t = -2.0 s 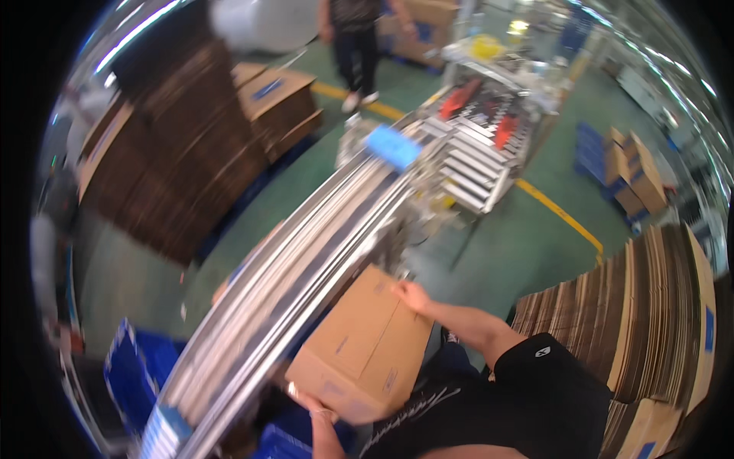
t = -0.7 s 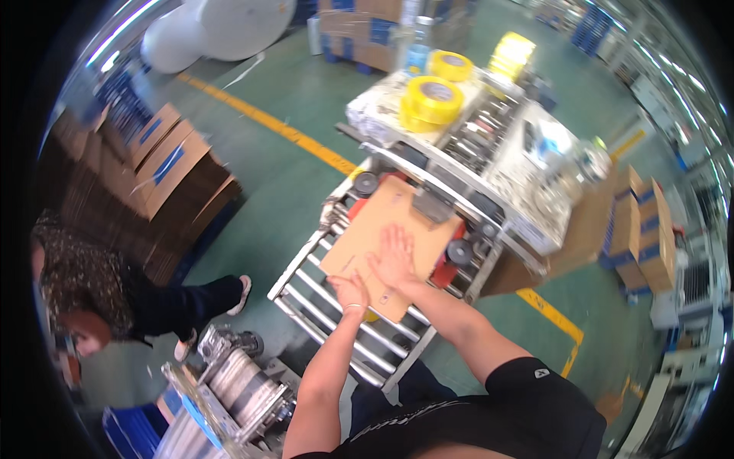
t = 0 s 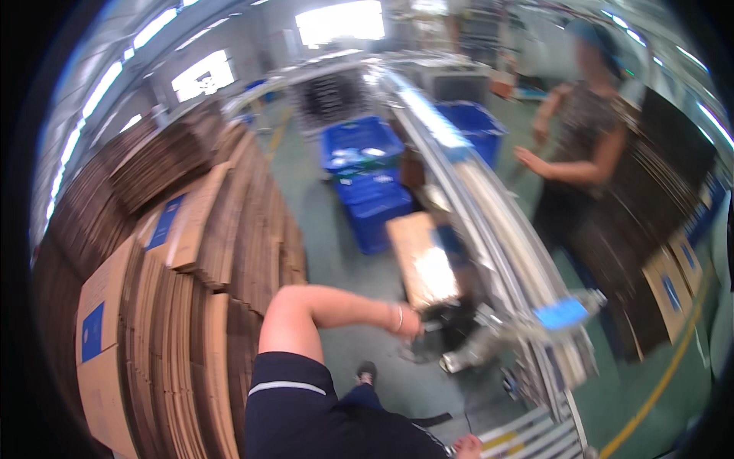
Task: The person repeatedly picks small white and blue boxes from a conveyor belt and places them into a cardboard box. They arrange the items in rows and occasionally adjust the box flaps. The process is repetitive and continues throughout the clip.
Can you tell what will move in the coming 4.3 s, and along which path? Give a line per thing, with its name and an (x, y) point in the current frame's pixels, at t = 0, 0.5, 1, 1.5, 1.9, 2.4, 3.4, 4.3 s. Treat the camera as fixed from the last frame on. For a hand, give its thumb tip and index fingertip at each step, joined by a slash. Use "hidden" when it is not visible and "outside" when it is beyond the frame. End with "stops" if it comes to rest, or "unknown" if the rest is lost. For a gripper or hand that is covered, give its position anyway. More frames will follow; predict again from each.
brown cardboard carton with blue label: hidden (173, 123) (271, 122) (413, 144) (412, 171) (405, 197) (411, 199) (416, 203)
left hand: (408, 338)/(410, 333) (180, 125)/(170, 122) unknown
right hand: (465, 443)/(466, 439) (432, 384)/(430, 389) (402, 213)/(414, 203) (439, 189)/(452, 181) (430, 186)/(445, 188) (413, 202)/(426, 216) (441, 224)/(459, 236) (397, 178)/(416, 178)

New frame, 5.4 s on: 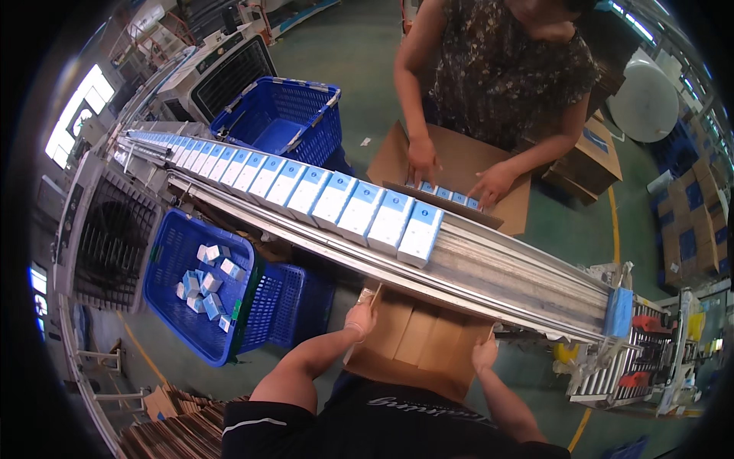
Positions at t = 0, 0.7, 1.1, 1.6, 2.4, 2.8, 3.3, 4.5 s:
left hand: (374, 311)/(371, 299) (373, 307)/(367, 295) (371, 306)/(367, 296) (372, 304)/(368, 299) (370, 309)/(365, 296) (367, 309)/(362, 297) (367, 309)/(361, 295) (366, 330)/(356, 311)

